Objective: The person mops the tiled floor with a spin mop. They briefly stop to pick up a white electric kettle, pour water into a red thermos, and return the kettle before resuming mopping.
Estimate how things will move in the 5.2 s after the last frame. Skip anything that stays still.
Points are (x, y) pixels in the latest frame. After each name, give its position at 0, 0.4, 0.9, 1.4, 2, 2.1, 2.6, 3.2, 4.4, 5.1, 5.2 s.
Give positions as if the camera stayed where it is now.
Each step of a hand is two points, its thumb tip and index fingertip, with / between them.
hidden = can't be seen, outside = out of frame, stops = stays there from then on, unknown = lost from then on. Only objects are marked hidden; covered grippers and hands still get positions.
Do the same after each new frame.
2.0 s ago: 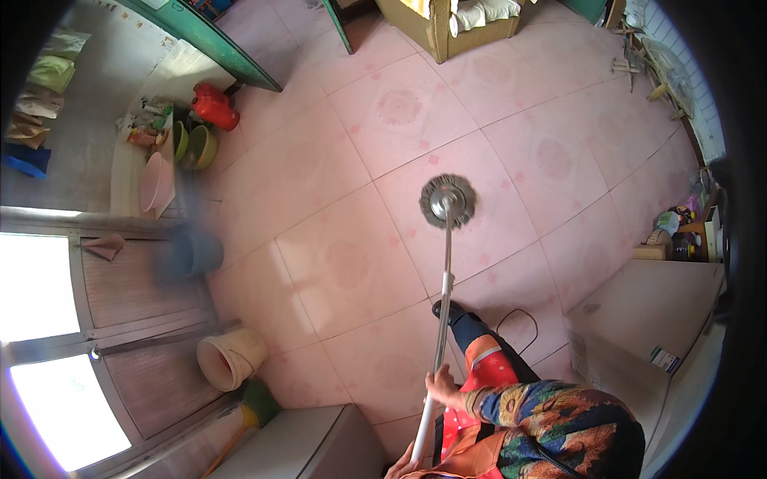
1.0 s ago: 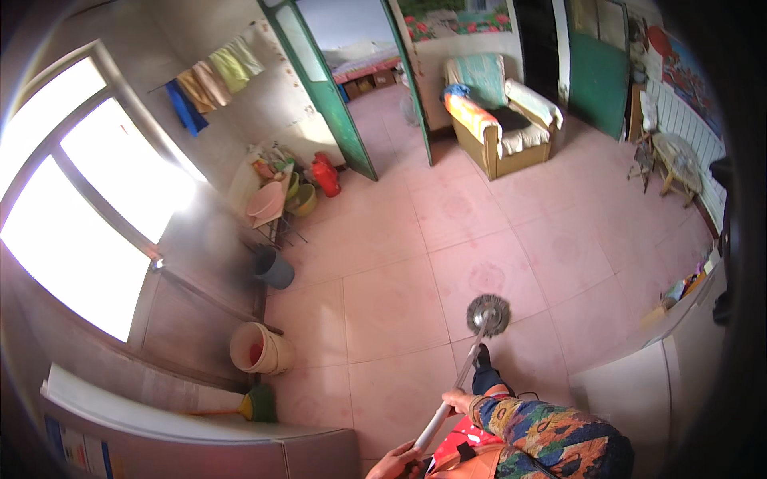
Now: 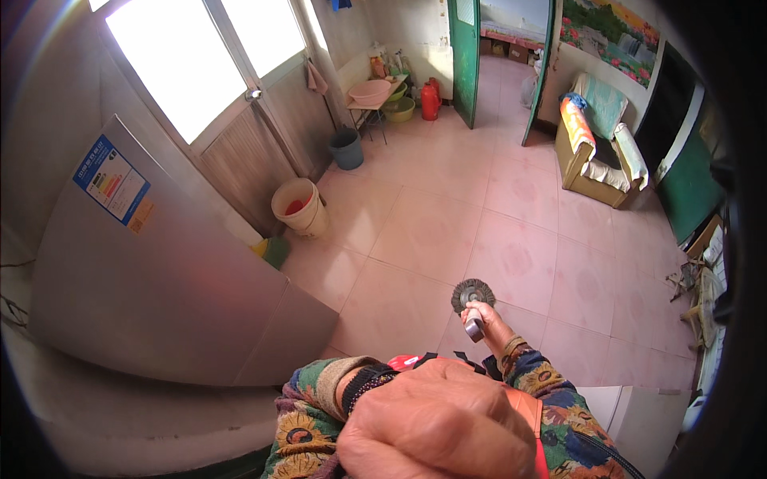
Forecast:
spin mop with round gray head: (473, 310) (473, 313) (468, 319) (468, 319) (467, 320) (466, 321) (467, 321) (464, 322) (459, 300) (362, 344) (362, 358)
left hand: outside outside outside outside outside outside outside outside/(527, 475) (430, 367)/(432, 359) (355, 467)/(364, 467) outside
right hand: (472, 300)/(467, 308) (467, 306)/(468, 309) (459, 313)/(461, 314) (458, 313)/(461, 314) (458, 313)/(460, 314) (458, 313)/(460, 314) (458, 314)/(460, 315) (455, 316)/(456, 317) (434, 334)/(434, 337) (355, 421)/(365, 430) (352, 436)/(361, 443)

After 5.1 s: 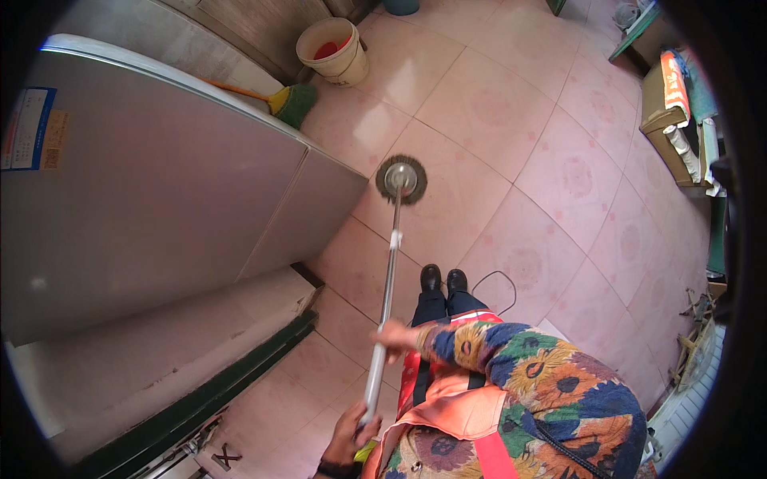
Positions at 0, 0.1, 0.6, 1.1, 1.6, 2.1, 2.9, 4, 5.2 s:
spin mop with round gray head: (395, 242) (392, 261) (442, 188) (392, 282) (423, 250) (483, 225) (510, 221) (518, 263) (484, 289)
left hand: (363, 402)/(372, 400) (349, 423)/(364, 426) (424, 296)/(432, 299) (318, 413)/(326, 405) (332, 396)/(331, 375) (398, 351)/(393, 325) (424, 359)/(425, 326) (389, 355)/(398, 326) (405, 365)/(424, 335)
right hand: (371, 336)/(380, 347) (365, 355)/(373, 363) (428, 232)/(437, 234) (359, 327)/(361, 343) (378, 296)/(379, 307) (431, 266)/(430, 278) (452, 274)/(453, 278) (452, 284)/(452, 290) (411, 309)/(412, 313)

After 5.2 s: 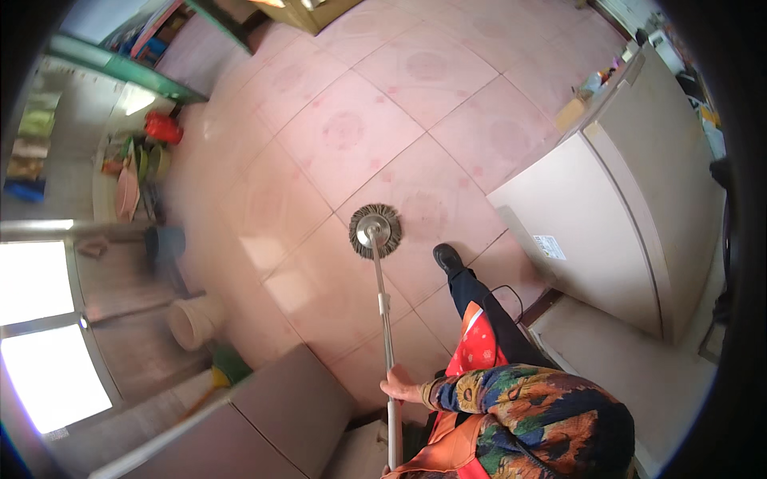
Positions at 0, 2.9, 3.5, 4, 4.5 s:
spin mop with round gray head: (383, 305) (511, 114) (514, 112) (537, 88) (513, 127)
left hand: (398, 426)/(377, 399) (422, 175)/(415, 166) (431, 175)/(422, 164) (483, 140)/(476, 129) (416, 202)/(409, 187)
right hand: (381, 379)/(393, 374) (446, 159)/(457, 169) (445, 156)/(454, 163) (493, 127)/(506, 138) (472, 163)/(472, 176)

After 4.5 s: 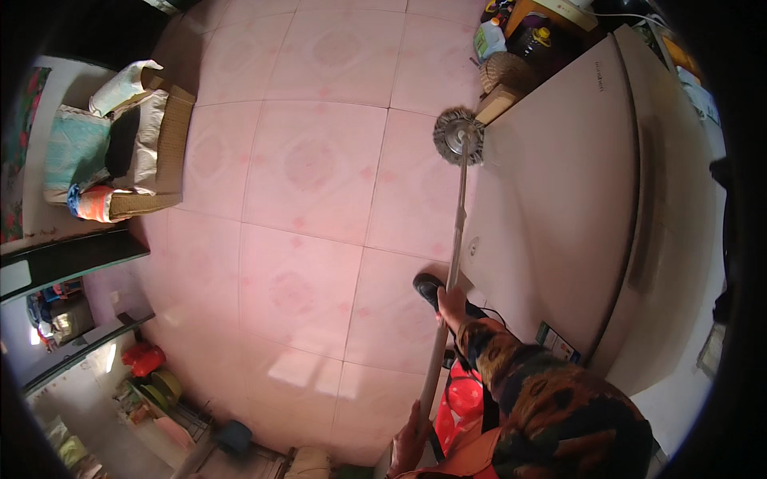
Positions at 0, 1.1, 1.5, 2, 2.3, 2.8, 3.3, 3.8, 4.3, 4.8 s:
spin mop with round gray head: (460, 222) (399, 167) (365, 155) (294, 168) (318, 253) (269, 226) (421, 198) (397, 322) (455, 254) (437, 368)
left hand: (431, 424)/(414, 404) (426, 369)/(414, 358) (405, 345)/(395, 333) (371, 332)/(372, 325) (400, 416)/(402, 412) (376, 343)/(389, 347) (436, 378)/(435, 376) outside/(432, 477) (454, 414)/(445, 409) outside
right hand: (439, 288)/(446, 295) (395, 250)/(412, 243) (377, 263)/(386, 250) (331, 252)/(338, 244) (366, 364)/(374, 348) (332, 288)/(333, 276) (420, 272)/(431, 270) (407, 400)/(419, 392) (447, 299)/(453, 293) (418, 416)/(428, 421)

